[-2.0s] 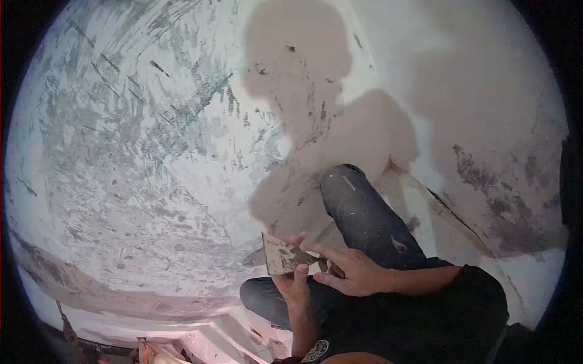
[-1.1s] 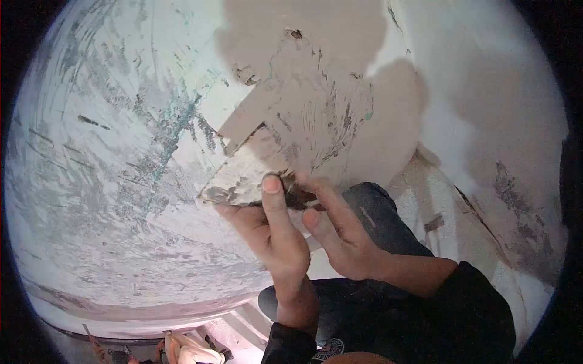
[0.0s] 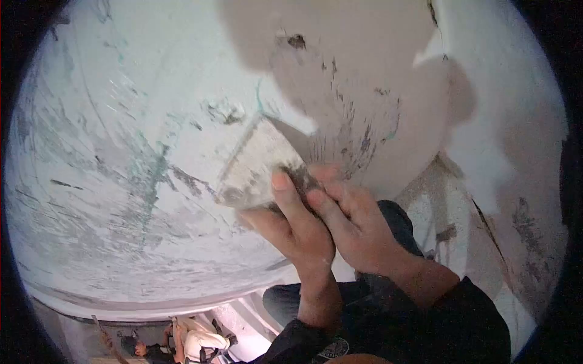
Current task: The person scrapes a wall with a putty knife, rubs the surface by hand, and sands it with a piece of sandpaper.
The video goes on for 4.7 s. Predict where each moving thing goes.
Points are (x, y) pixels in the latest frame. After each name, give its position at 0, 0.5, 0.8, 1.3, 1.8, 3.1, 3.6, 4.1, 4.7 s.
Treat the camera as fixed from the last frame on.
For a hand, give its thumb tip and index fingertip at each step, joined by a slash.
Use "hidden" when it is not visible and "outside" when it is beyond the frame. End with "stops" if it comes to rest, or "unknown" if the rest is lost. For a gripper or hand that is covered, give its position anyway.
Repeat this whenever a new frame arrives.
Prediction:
metal putty knife: (276, 177) (266, 157) (281, 170) (279, 142) (279, 115) (262, 122) (395, 214) (426, 253) (431, 267)
left hand: (271, 169)/(243, 158) (278, 164)/(258, 154) (272, 159)/(271, 146) (274, 143)/(264, 133) (282, 108)/(280, 105) (251, 132)/(231, 121) (320, 283)/(316, 274) (367, 248)/(358, 232) (363, 272)/(365, 255)
right hand: (318, 192)/(304, 176) (314, 185)/(298, 177) (320, 191)/(299, 186) (319, 159)/(302, 173) (340, 151)/(318, 147) (313, 142)/(300, 145) (420, 231)/(419, 224) (439, 264)/(445, 269) (442, 274)/(453, 283)

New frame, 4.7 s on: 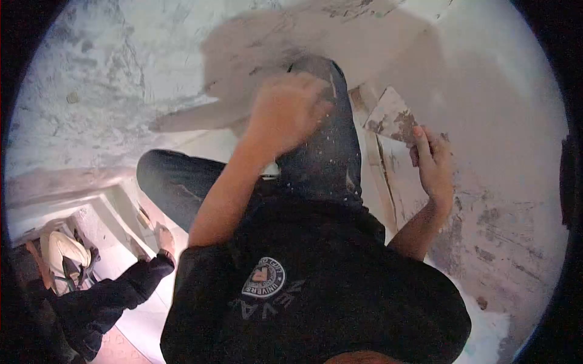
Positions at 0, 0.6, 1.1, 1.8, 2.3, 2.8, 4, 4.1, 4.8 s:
metal putty knife: (399, 123) (401, 145) (403, 149) (366, 187) (309, 212) (253, 177) (246, 129) (237, 140) (198, 180)
left hand: (324, 106)/(330, 89) (256, 155)/(248, 135) (197, 132)/(189, 120) (216, 192)/(212, 171) (213, 213)/(209, 188) (179, 220)/(173, 197) (167, 222)/(161, 204) (148, 217)/(144, 206) (137, 239)/(133, 231)
right hand: (416, 127)/(415, 148) (418, 150)/(418, 159) (402, 147)/(409, 152) (382, 172)/(381, 168) (307, 193)/(322, 189) (252, 170)/(257, 156) (252, 115)/(268, 124) (251, 143)/(266, 152) (197, 156)/(208, 154)

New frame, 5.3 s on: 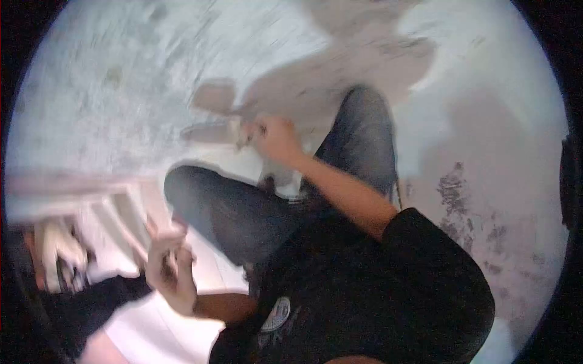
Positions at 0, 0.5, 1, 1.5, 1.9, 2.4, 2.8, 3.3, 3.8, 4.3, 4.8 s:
metal putty knife: (240, 133) (338, 165) (443, 96) outside outside outside outside outside outside stops
left hand: (184, 249)/(179, 238) (357, 199)/(382, 154) (439, 106)/(448, 94) (450, 8)/(455, 3) (433, 9)/(435, 4) (436, 8)/(440, 5) (436, 2)/outside outside outside outside outside
right hand: (247, 128)/(257, 131) (348, 166)/(340, 181) (454, 121)/(431, 138) (456, 14)/(441, 20) (443, 15)/(429, 21) (449, 13)/(436, 21) (451, 3)/(437, 9) outside/(434, 3) outside/(433, 4) outside outside

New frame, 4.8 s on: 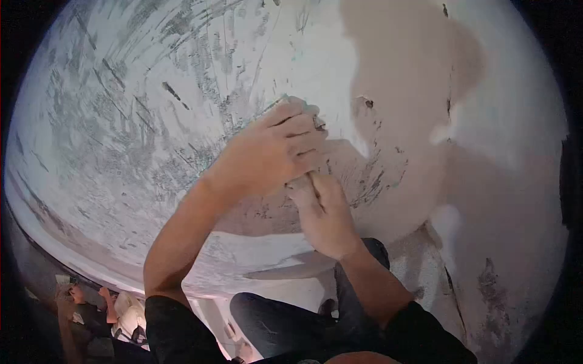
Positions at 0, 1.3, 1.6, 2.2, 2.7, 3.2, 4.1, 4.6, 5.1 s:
metal putty knife: (290, 146) (356, 228) (485, 205) (393, 171) (340, 174) (346, 167) (359, 156) (353, 174) (361, 182)
left hand: (298, 170)/(307, 159) (262, 271)/(262, 265) (259, 268)/(263, 273) (272, 280)/(275, 285) (339, 231)/(368, 214) (354, 200)/(361, 188) (367, 192)/(375, 182) (368, 202)/(372, 194) (375, 206)/(378, 199)
right hand: (295, 175)/(295, 192) (371, 249)/(371, 266) (463, 206)/(440, 204) (398, 200)/(388, 210) (359, 202)/(341, 199) (351, 195)/(336, 193) (368, 183)/(351, 187) (355, 202)/(342, 205) (369, 201)/(354, 206)

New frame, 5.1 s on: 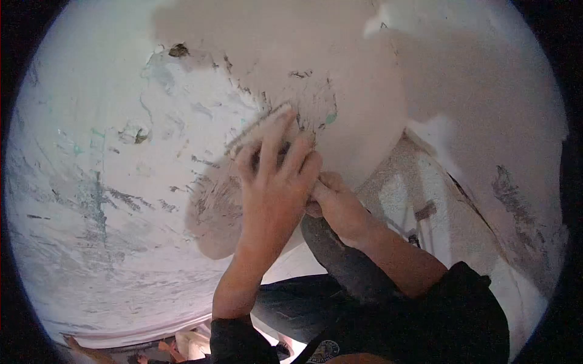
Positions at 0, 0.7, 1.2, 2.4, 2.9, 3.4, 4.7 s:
metal putty knife: (273, 148) (294, 142) (306, 113) (300, 137) (298, 141) (295, 134) (295, 135)
left hand: (308, 171)/(306, 160) (330, 162)/(328, 151) (341, 145)/(338, 134) (337, 153)/(334, 146) (336, 150)/(333, 141) stops
right hand: (298, 166)/(283, 180) (318, 163)/(304, 183) (330, 135)/(315, 158) (324, 156)/(323, 181) (329, 161)/(331, 172) (322, 159)/(324, 170) (317, 158)/(315, 171)

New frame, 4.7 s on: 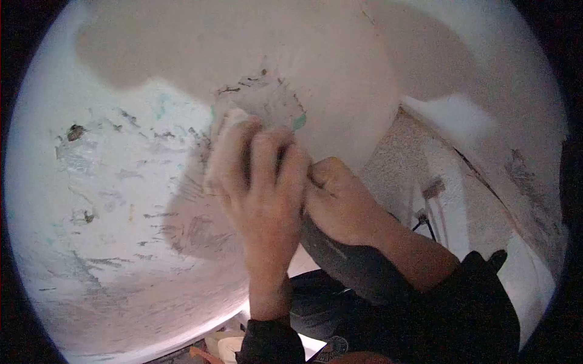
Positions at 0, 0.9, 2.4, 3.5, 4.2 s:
metal putty knife: (251, 159) (264, 138) (316, 252) (276, 339) (339, 185)
left hand: (299, 168)/(295, 159) (311, 146)/(307, 135) (294, 296)/(257, 275) (258, 339)/(270, 338) (239, 321)/(256, 319)
right hand: (282, 183)/(286, 193) (299, 157)/(304, 174) (330, 268)/(353, 279) (283, 350)/(290, 345) (342, 213)/(329, 193)

